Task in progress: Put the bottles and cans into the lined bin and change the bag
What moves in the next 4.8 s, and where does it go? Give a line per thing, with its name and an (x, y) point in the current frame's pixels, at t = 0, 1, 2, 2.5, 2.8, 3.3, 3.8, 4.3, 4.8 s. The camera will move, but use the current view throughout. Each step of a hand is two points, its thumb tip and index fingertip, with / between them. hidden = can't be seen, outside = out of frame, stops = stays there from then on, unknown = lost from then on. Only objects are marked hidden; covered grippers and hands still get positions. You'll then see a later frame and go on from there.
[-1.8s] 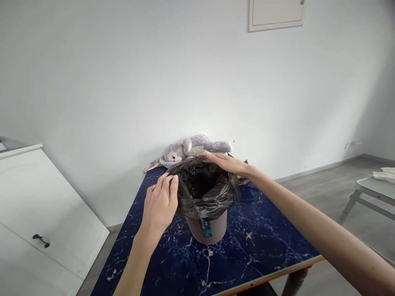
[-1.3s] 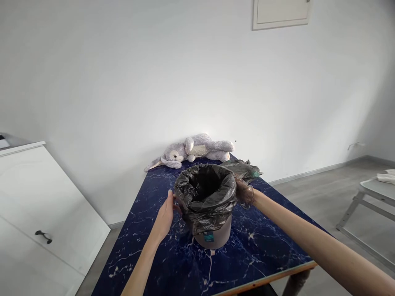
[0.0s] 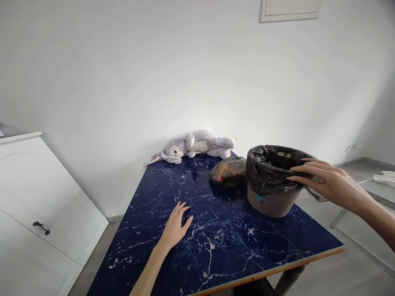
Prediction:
left hand: (191, 217)/(191, 208) (185, 203)/(182, 193) (185, 204)/(185, 196) stops
right hand: (295, 178)/(289, 173) (212, 200)/(205, 199) (212, 201)/(206, 195) (212, 201)/(206, 194) (212, 201)/(206, 197) (212, 201)/(206, 197) (212, 201)/(206, 197) (212, 200)/(206, 196) (217, 193)/(210, 190)

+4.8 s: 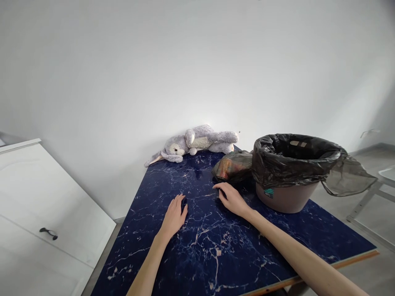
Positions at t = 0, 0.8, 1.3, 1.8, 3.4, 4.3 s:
filled black trash bag: (233, 168) (231, 167) (218, 176) (215, 175) (194, 187) (199, 191)
right hand: (220, 192)/(212, 188) (235, 185)/(229, 177) (213, 201)/(204, 199) (224, 184)/(223, 177) (210, 209)/(201, 196) (231, 180)/(230, 184)

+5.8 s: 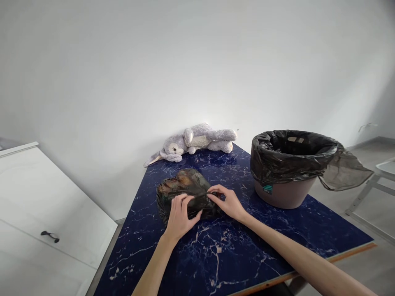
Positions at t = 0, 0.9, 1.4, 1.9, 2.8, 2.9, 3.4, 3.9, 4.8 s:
filled black trash bag: (187, 193) (190, 189) (192, 196) (192, 203) (194, 203) (195, 204) (195, 202) (192, 202) (191, 202)
clear water bottle with teal cap: hidden (199, 199) (147, 194) (149, 197) (158, 191) (163, 191) (165, 190) (140, 197) (136, 202)
left hand: (197, 210)/(194, 199) (197, 209)/(191, 194) (139, 194)/(145, 188) (143, 192)/(142, 190) (155, 190)/(154, 184) (163, 192)/(162, 183) (173, 199)/(167, 185) (151, 190)/(131, 189) (168, 198)/(162, 193)
right hand: (209, 195)/(208, 193) (230, 177)/(227, 175) (228, 178)/(226, 177) (225, 181)/(223, 180) (222, 184)/(220, 183) (222, 184)/(219, 183) (222, 185)/(219, 184) (222, 184)/(219, 184) (210, 209)/(209, 208)

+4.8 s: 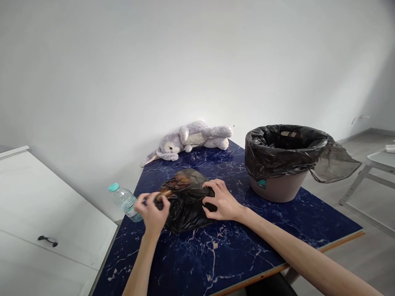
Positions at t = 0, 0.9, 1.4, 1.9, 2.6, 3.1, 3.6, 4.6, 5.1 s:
filled black trash bag: (187, 201) (183, 203) (192, 209) (189, 205) (189, 205) (189, 198) (191, 205) stops
clear water bottle with teal cap: hidden (194, 211) (174, 201) (124, 217) (118, 219) (106, 240) (109, 275) (112, 229) (118, 227)
left hand: (164, 197)/(157, 193) (195, 210)/(194, 195) (157, 191)/(164, 188) (123, 200)/(115, 200) (141, 205)/(128, 209) (198, 216)/(203, 208) (128, 259)/(103, 245) (142, 248)/(150, 231) unknown
right hand: (205, 207)/(205, 205) (202, 210)/(198, 203) (213, 190)/(208, 180) (214, 191)/(209, 182) (205, 204)/(198, 199) (212, 199)/(201, 182) (211, 196)/(204, 184) (209, 201)/(200, 190) (209, 202)/(201, 194)

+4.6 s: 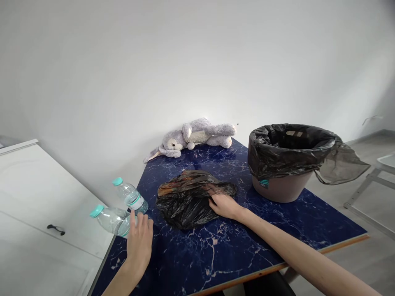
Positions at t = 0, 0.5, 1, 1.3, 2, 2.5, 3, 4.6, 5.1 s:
filled black trash bag: (191, 200) (191, 200) (191, 199) (191, 196) (189, 192) (202, 195) (191, 202) stops
clear water bottle with teal cap: (115, 221) (120, 220) (128, 219) stops
orange soda can: hidden hidden hidden hidden (185, 186) (182, 199) (112, 228) hidden (117, 256)
right hand: (210, 199)/(200, 187) (210, 199)/(202, 191) (209, 200)/(204, 193) (211, 198)/(201, 188) (214, 191)/(206, 177) (217, 189)/(210, 174) (215, 191)/(209, 178) (213, 194)/(206, 185) (210, 197)/(203, 186)

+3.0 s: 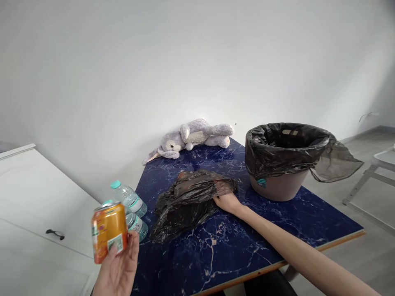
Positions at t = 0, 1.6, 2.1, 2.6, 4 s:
orange soda can: (110, 232) hidden (116, 259) stops
right hand: (213, 191)/(208, 179) (212, 195)/(204, 186) (209, 198)/(202, 187) (207, 198)/(197, 185) (213, 187)/(209, 180)

